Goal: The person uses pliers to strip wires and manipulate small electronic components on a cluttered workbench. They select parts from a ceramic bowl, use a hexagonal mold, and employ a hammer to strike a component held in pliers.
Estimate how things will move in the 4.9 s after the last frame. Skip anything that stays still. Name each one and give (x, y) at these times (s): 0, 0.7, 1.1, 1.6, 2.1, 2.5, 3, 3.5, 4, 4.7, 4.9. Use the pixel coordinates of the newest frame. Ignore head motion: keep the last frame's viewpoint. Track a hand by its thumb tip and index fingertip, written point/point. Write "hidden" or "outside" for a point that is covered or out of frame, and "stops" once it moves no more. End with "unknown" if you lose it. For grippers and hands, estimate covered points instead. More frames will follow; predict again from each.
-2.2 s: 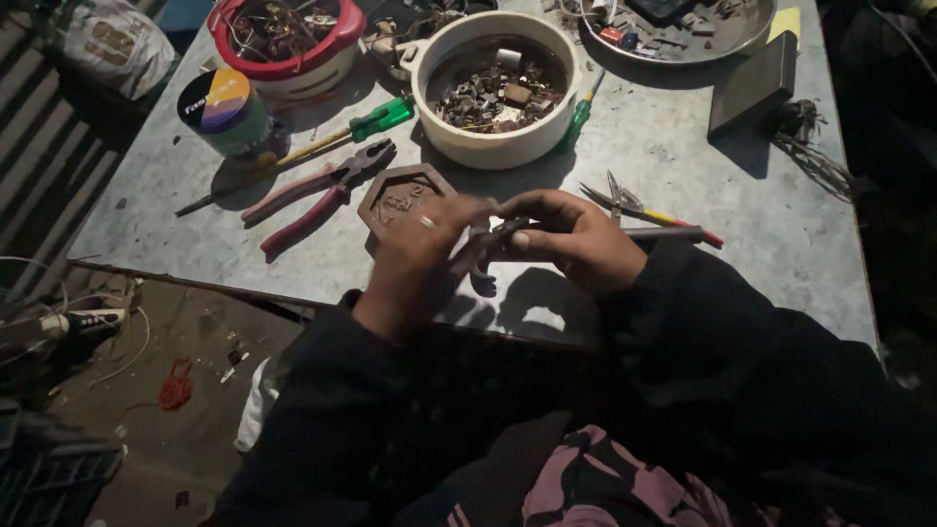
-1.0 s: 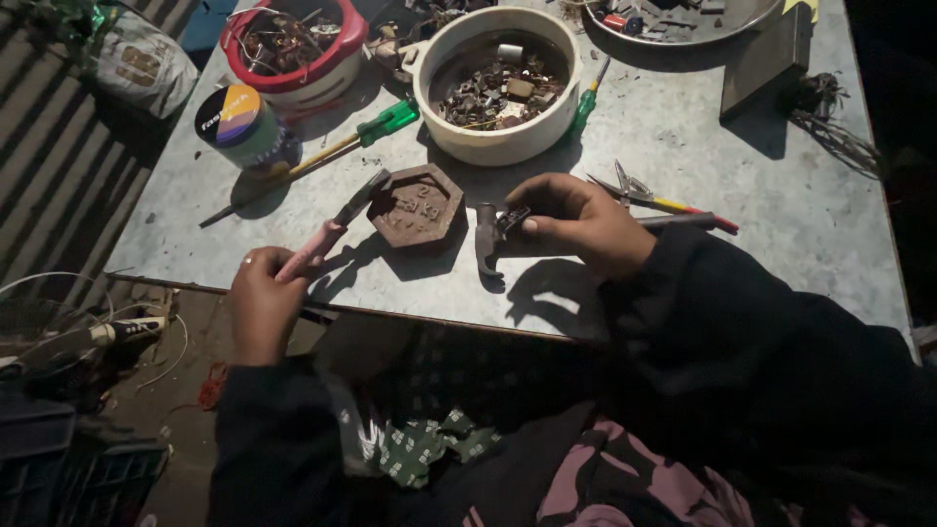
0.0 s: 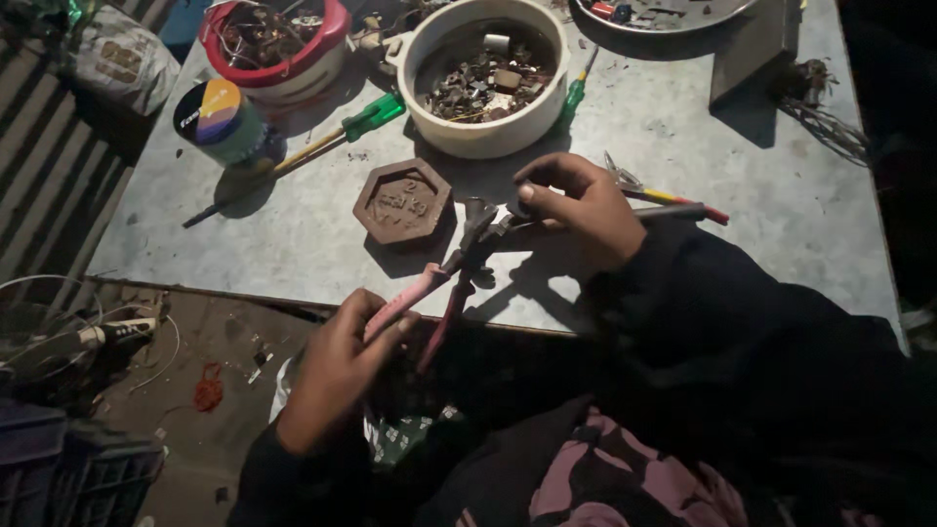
pink-handled combination pliers: (445, 281) (454, 279) (464, 283) (475, 288) (466, 304) (387, 266) (351, 238) (347, 226) (350, 218) stops
claw hammer: (564, 227) (564, 227) (564, 227) (564, 227) (564, 227) (564, 227) (564, 227) (564, 227) (562, 206) (491, 172) (514, 81)
small black electrical component: (520, 209) (517, 194) (515, 199) (515, 189) (513, 201) (424, 176) (407, 170) stops
left hand: (407, 323)/(385, 319) (410, 328)/(394, 319) (442, 336)/(427, 309) (460, 338)/(439, 319) (462, 353)/(464, 331) (387, 307)/(382, 293) (343, 263)/(336, 295) (350, 246)/(322, 300) (360, 229)/(362, 231) (352, 230)/(341, 260) (350, 232)/(339, 270)
right hand: (526, 195)/(521, 179) (521, 193)/(513, 179) (525, 187)/(513, 173) (526, 191)/(515, 163) (517, 213)/(497, 187) (558, 235)/(532, 184) (612, 241)/(584, 200) (695, 269)/(703, 189) (639, 211)/(643, 187) (571, 209)/(530, 152) (593, 198)/(544, 111)

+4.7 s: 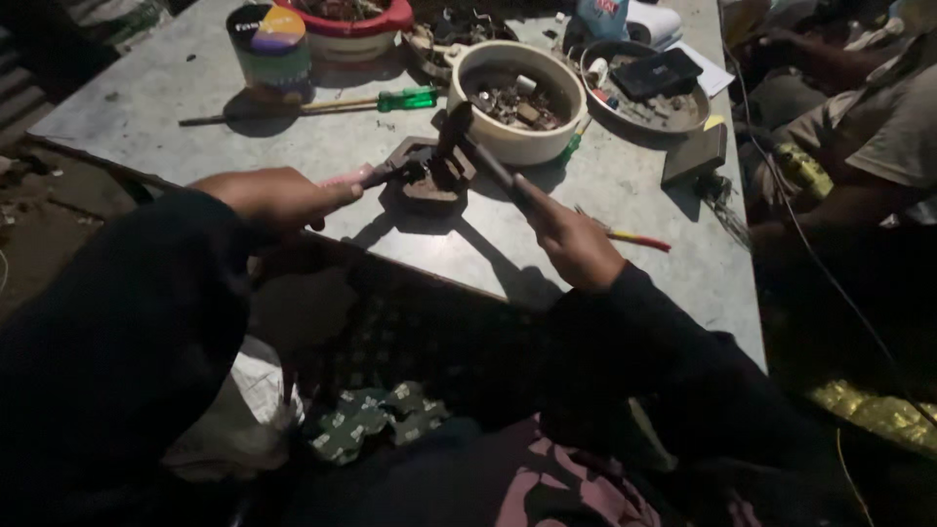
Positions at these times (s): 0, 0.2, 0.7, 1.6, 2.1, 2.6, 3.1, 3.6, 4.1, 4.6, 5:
pink-handled combination pliers: (359, 179) (358, 179) (357, 182) (347, 186) (341, 184) (336, 189) (345, 193) (341, 192) (352, 195) (335, 227) (267, 231)
claw hammer: (505, 177) (567, 104) (597, 117) (599, 129) (518, 194) (488, 173) (543, 171) (513, 160) (513, 146) (528, 204) (546, 207)
left hand: (361, 189)/(322, 221) (355, 191)/(314, 231) (349, 196)/(307, 236) (336, 206)/(287, 250) (331, 212)/(286, 245) (334, 210)/(274, 234) (296, 212)/(283, 197) (292, 217)/(277, 201) (301, 207)/(292, 204) (292, 282)/(270, 213) (266, 291)/(260, 255)
right hand: (546, 233)/(526, 178) (574, 223)/(560, 143) (588, 208)/(601, 117) (567, 202)/(566, 123) (502, 205)/(504, 141) (491, 220)/(489, 178) (543, 226)/(559, 162) (517, 223)/(519, 153) (505, 210)/(506, 135) (527, 254)/(525, 193) (528, 231)/(522, 194)

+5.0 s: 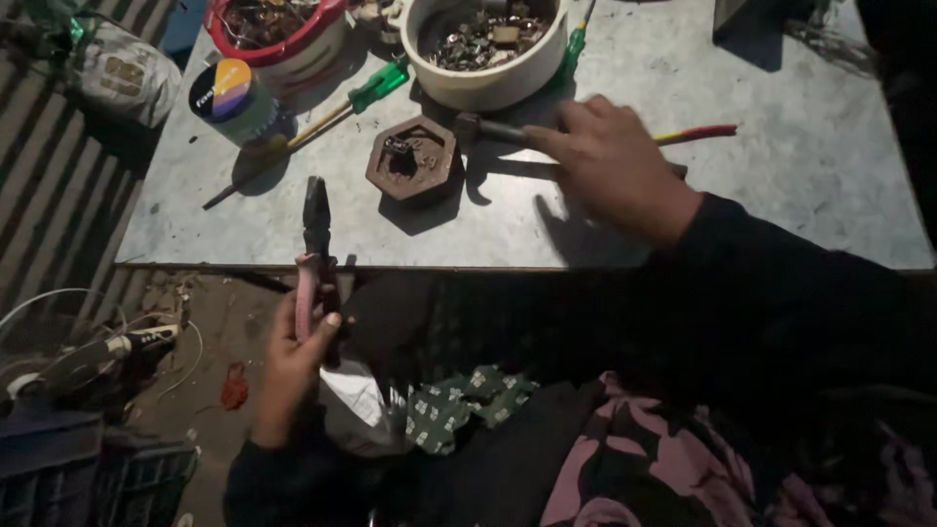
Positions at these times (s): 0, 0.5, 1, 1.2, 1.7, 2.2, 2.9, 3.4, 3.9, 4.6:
pink-handled combination pliers: (313, 263) (358, 270) (357, 253) (353, 245) (366, 251) (387, 242) (396, 240) (399, 240) (424, 240) (431, 246)
claw hammer: (549, 142) (586, 151) stops
small black electrical component: (398, 151) (395, 153) (402, 156) (398, 153) (401, 163) (420, 152) (418, 149) (418, 138) (423, 128) (423, 152)
left hand: (332, 317)/(319, 285) (360, 329)/(347, 287) (344, 320)/(336, 281) (337, 315)/(329, 273) (360, 319)/(351, 268) (389, 304)/(382, 276) (395, 304)/(389, 274) (398, 307)/(392, 263) (424, 325)/(422, 257) (443, 295)/(427, 267)
right hand: (550, 169)/(527, 131) (408, 154)/(398, 134) (411, 148)/(404, 139) (405, 141)/(402, 136) (401, 153)/(397, 144) (411, 137)/(408, 131) (413, 140)/(414, 123) (411, 136)/(405, 121) (414, 135)/(406, 115) (421, 140)/(407, 129)

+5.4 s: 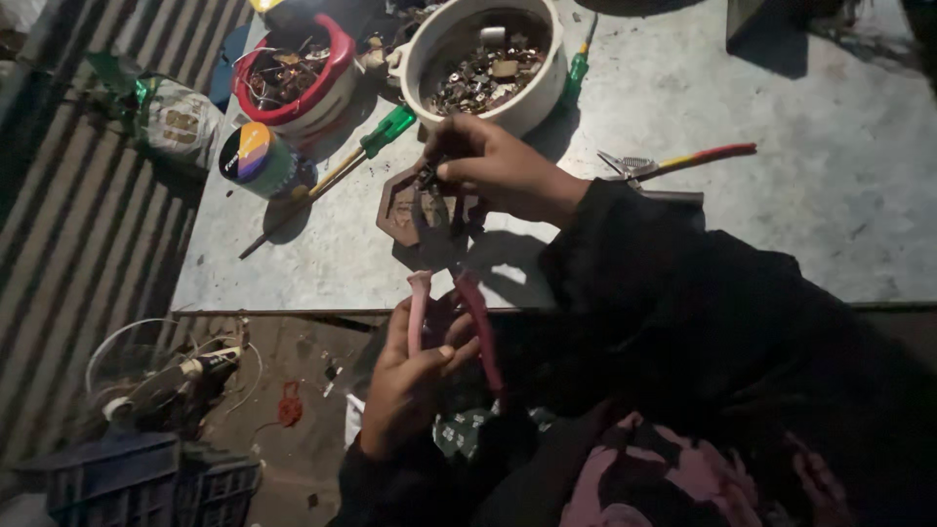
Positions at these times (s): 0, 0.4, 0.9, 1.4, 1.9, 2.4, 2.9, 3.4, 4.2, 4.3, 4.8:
pink-handled combination pliers: (442, 283) (458, 267) (470, 267) (467, 266) (475, 263) (476, 264) (478, 261) (490, 260) (445, 250) (439, 253) (455, 252)
small black electrical component: (429, 176) (436, 170) (452, 167) (451, 166) (454, 155) (457, 160) (462, 171) (465, 156) (479, 137) (476, 138) (465, 158)
left hand: (444, 355)/(427, 286) (459, 348)/(449, 271) (467, 362)/(466, 268) (478, 322)/(473, 273) (498, 313)/(488, 273) (484, 339)/(478, 266) (490, 340)/(482, 260) (511, 329)/(494, 259) (467, 318)/(443, 260) (463, 313)/(434, 256) (463, 322)/(449, 259)
right hand: (439, 171)/(430, 153) (446, 161)/(423, 145) (458, 152)/(436, 149) (458, 148)/(438, 144) (473, 141)/(448, 139) (467, 139)/(448, 143) (464, 142)/(442, 143) (473, 143)/(454, 143) (488, 132)/(470, 115) (484, 141)/(465, 119) (473, 142)/(452, 140)

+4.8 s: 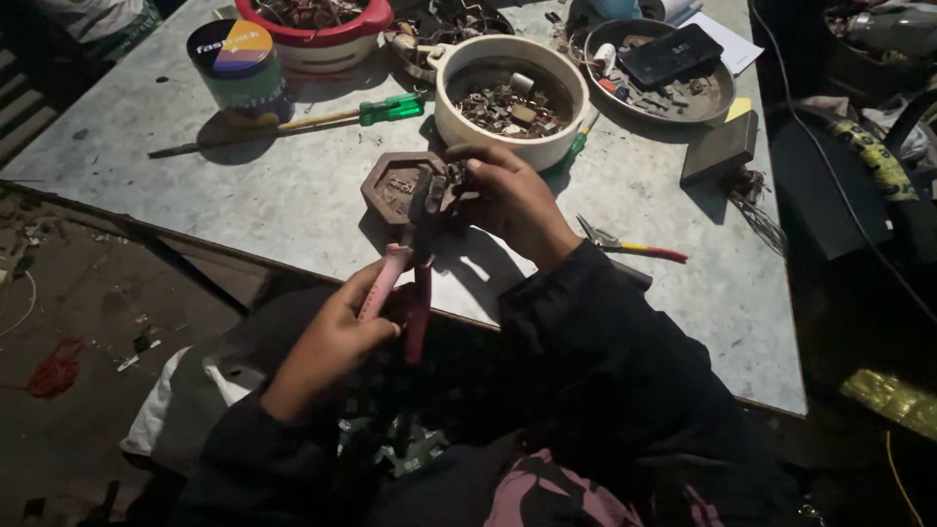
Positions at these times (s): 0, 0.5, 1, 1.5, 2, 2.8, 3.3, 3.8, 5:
pink-handled combination pliers: (408, 256) (415, 266) (416, 270) (427, 273) (427, 265) (433, 269) (435, 271) (441, 274) (383, 266)
left hand: (392, 327)/(397, 261) (393, 337)/(401, 267) (392, 342)/(401, 271) (411, 346)/(423, 293) (412, 340)/(419, 272) (403, 351)/(427, 269) (399, 356)/(419, 271) (403, 360)/(429, 271) (392, 301)/(399, 268)
right hand: (473, 165)/(453, 154) (474, 156)/(448, 154) (467, 163)/(439, 166) (471, 160)/(445, 166) (465, 169)/(447, 163) (474, 169)/(469, 148) (477, 162)/(470, 145) (478, 162)/(469, 144) (481, 179)/(469, 132)

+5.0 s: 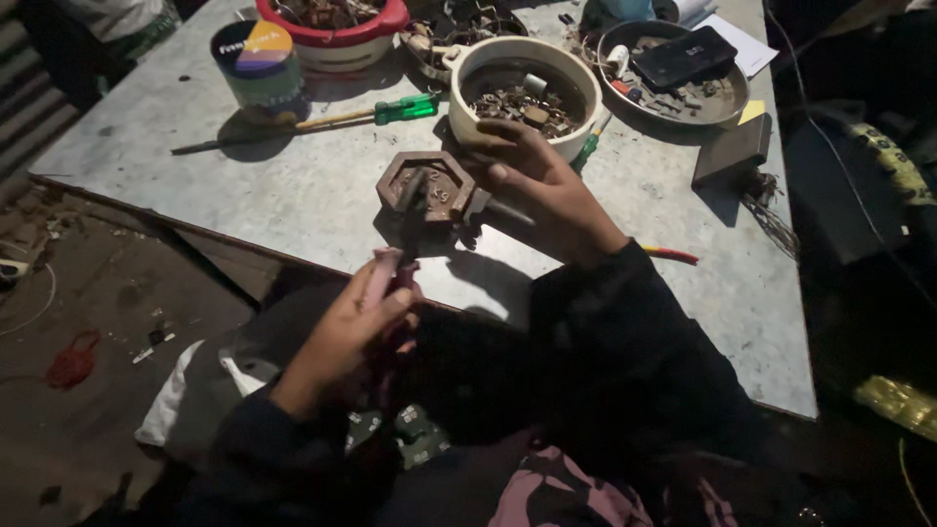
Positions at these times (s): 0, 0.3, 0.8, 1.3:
pink-handled combination pliers: (395, 262) (388, 265) (390, 296) (352, 352)
left hand: (405, 297)/(411, 265) (403, 294)/(400, 256) (401, 337)/(403, 293) (345, 419)/(362, 344)
right hand: (494, 177)/(483, 131) (484, 267)/(475, 230) (451, 414)/(443, 391) (482, 396)/(477, 374)

